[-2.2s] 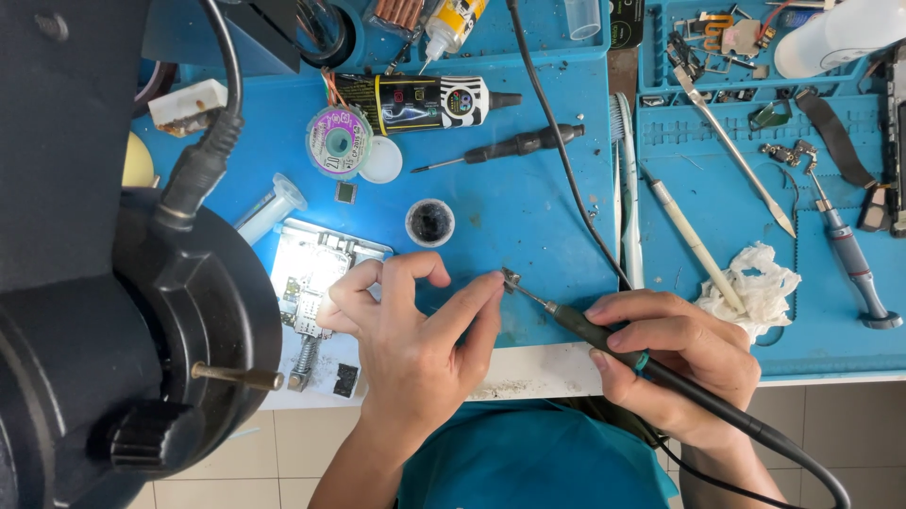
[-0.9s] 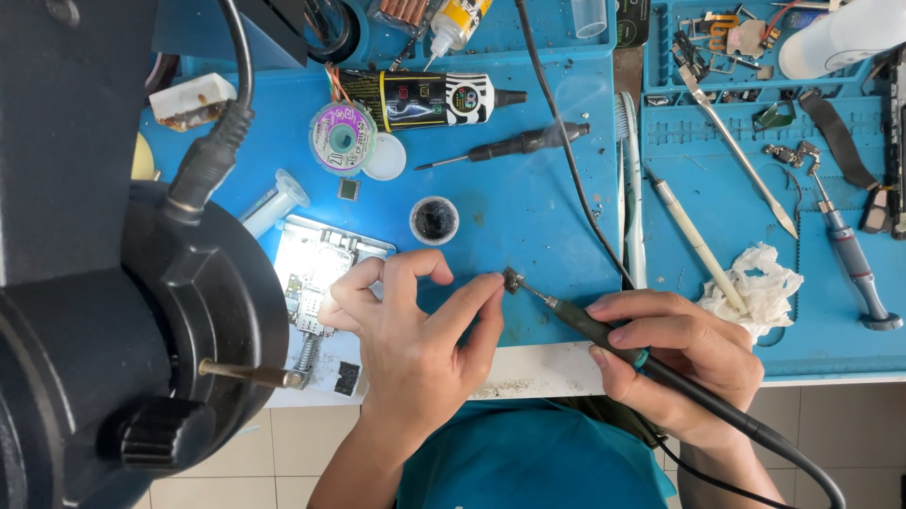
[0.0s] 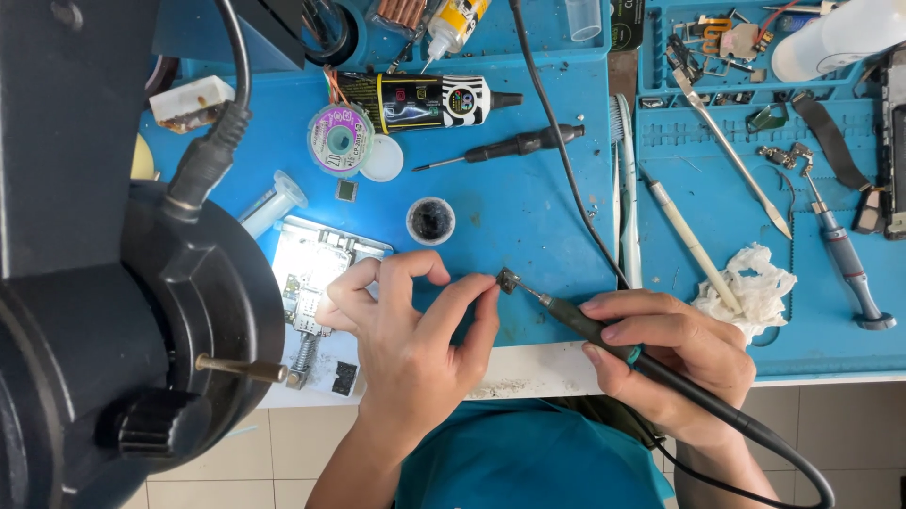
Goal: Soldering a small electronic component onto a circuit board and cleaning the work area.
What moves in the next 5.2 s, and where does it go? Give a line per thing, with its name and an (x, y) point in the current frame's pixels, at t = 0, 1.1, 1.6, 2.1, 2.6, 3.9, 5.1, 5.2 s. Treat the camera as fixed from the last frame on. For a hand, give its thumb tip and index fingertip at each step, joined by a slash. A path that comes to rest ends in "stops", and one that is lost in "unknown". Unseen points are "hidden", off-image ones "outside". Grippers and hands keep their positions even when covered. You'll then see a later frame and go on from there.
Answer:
left hand: (491, 284)/(487, 289) (486, 286)/(494, 295) (486, 285)/(494, 294) (488, 286)/(495, 292) (488, 286)/(502, 286) (495, 286)/(496, 288) (478, 301)/(492, 297) (475, 304)/(497, 298)

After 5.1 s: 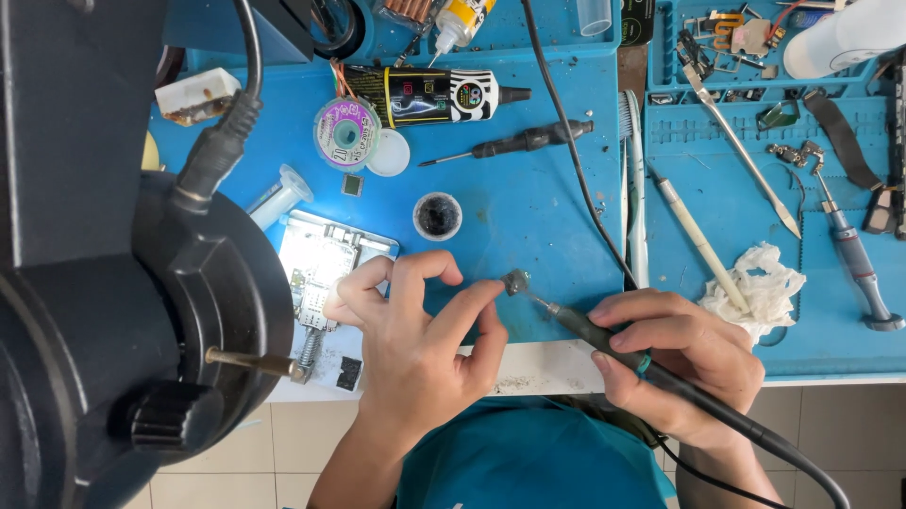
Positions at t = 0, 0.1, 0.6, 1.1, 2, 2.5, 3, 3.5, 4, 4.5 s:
soldering iron: (638, 363) (641, 363) (646, 366) (654, 370) (652, 384) (641, 391) (651, 379) (671, 375) (806, 346) (762, 286)
black microscope: (139, 303) (139, 303) (139, 303) (71, 339) (10, 336) outside (110, 234) outside stops
crumpled white tissue: (757, 290) (757, 290) (757, 290) (757, 290) (757, 290) (757, 290) (757, 290) (757, 290) (757, 290) (707, 311)
left hand: (483, 299)/(497, 295) (479, 301)/(502, 295) (478, 306)/(509, 289) (435, 380)/(472, 370) (224, 432)/(179, 495) (197, 417)/outside (382, 410)/(343, 409) (418, 336)/(380, 316) (488, 307)/(491, 274) (492, 299)/(497, 277)
right hand: (595, 357)/(619, 346) (597, 354)/(621, 344) (600, 357)/(625, 347) (611, 360)/(637, 346) (609, 373)/(630, 362) (596, 381)/(616, 376) (612, 369)/(625, 365) (626, 366)/(652, 360) (738, 362)/(761, 326) (715, 274)/(732, 279)

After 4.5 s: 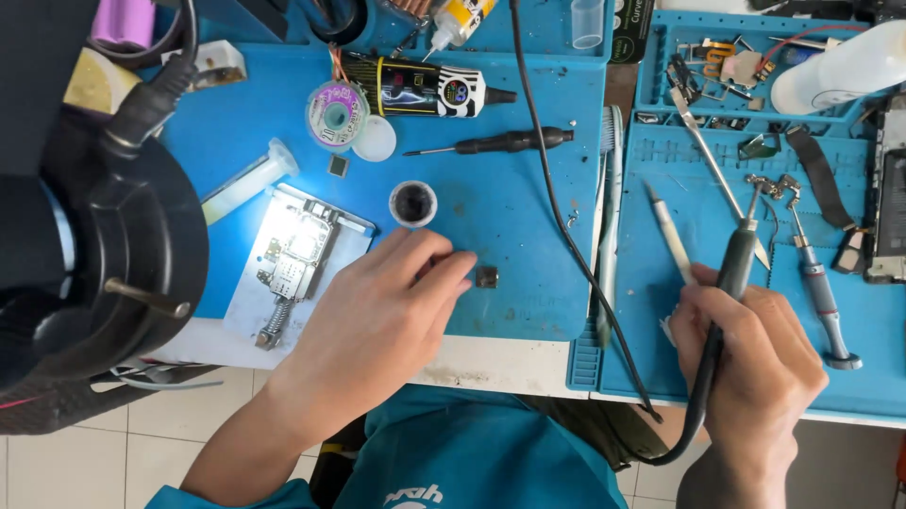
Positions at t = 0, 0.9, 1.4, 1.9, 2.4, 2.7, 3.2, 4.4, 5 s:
soldering iron: (722, 308) (773, 328) (833, 347) (796, 215) (762, 189) (776, 182) (785, 179) (786, 179) (822, 176)
small dark chip: (486, 277) (474, 284) (508, 291) (583, 220) (646, 159) (649, 156) (667, 162) (647, 159) (639, 157)
flat metal pry tool: (718, 174) (718, 174) (718, 174) (697, 151) (687, 150) (691, 148) (695, 150) (695, 150) (726, 153)
crumpled white tissue: (672, 329) (699, 334) (729, 354) (742, 355) stops
left hand: (463, 290)/(469, 269) (462, 308)/(460, 293) (501, 302)/(491, 306) (610, 162)/(620, 161) (619, 155)/(615, 168) (625, 146)/(631, 156) (639, 135)/(673, 142) (637, 162)/(626, 154) (623, 170)/(606, 155)
right hand: (681, 293)/(694, 298) (721, 316)/(737, 311) (747, 333)/(782, 329) (777, 218)/(757, 203) (749, 185)/(730, 176) (760, 182)/(743, 173) (767, 180)/(752, 172) (765, 181)/(753, 173) (782, 189)/(787, 172)

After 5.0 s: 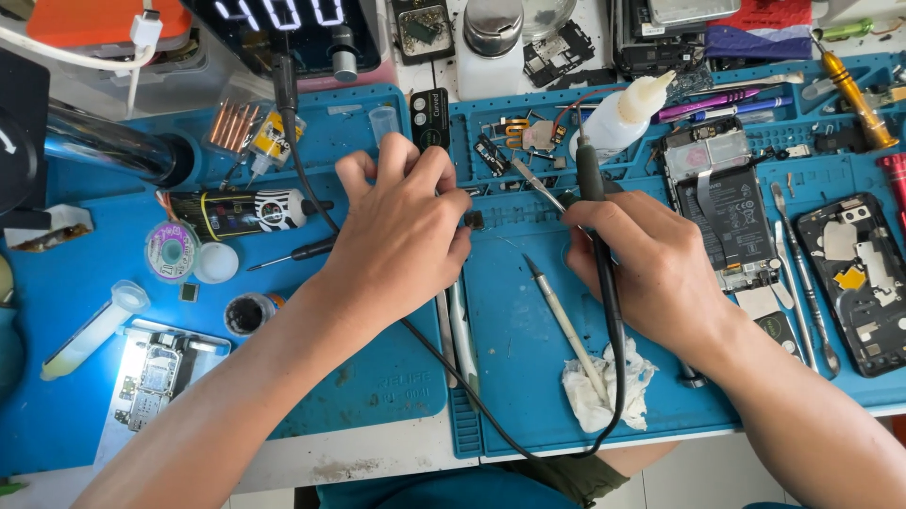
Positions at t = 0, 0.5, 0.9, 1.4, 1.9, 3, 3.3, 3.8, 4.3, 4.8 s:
soldering iron: (597, 219) (597, 239) (646, 279) (812, 199) (730, 77) (890, 68) (878, 75) (885, 72) stops
small dark chip: (474, 219) (475, 220) (474, 228) (495, 227) (523, 213) (570, 238) (530, 208) (538, 210) (539, 208) (530, 206)
flat metal pry tool: (552, 201) (566, 216) (609, 272) (620, 267) stops
left hand: (463, 234)/(441, 225) (458, 232)/(451, 226) (471, 242)/(462, 225) (491, 237)/(477, 222) (510, 223)/(490, 215) (561, 256)/(551, 239) (522, 219)/(510, 208) (514, 215)/(525, 209) (503, 234)/(526, 223) (509, 215)/(514, 210)
right hand: (574, 235)/(568, 221) (592, 263)/(574, 244) (660, 297)/(631, 295) (726, 230)/(748, 210) (618, 142)/(696, 118) (756, 116)/(846, 122) (743, 124)/(829, 127) (747, 124)/(834, 129) (750, 129)/(837, 134) (743, 129)/(829, 136)

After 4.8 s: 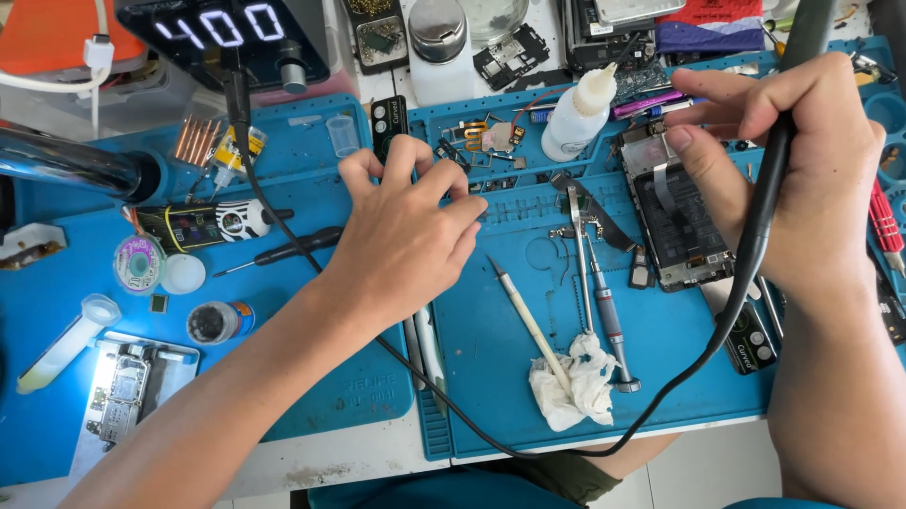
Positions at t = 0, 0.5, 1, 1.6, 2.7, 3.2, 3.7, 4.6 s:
soldering iron: (800, 68) (869, 107) (724, 213) (719, 210) (736, 256) hidden hidden (713, 200)
small dark chip: (487, 210) (476, 208) (474, 222) hidden (468, 230) (468, 230) (468, 230) hidden
dark green rubber bulb blower: hidden hidden hidden hidden outside hidden hidden (474, 320)
left hand: (467, 219)/(472, 214) (469, 213)/(470, 196) (456, 227)/(488, 193) (469, 248)/(521, 201) (344, 269)/(309, 304) (254, 423)/(233, 397) outside (481, 302)/(461, 239)
right hand: (676, 125)/(753, 127) (727, 128)/(803, 157) (638, 206)/(687, 253) (637, 206)/(676, 248) (658, 207)/(675, 220) unknown

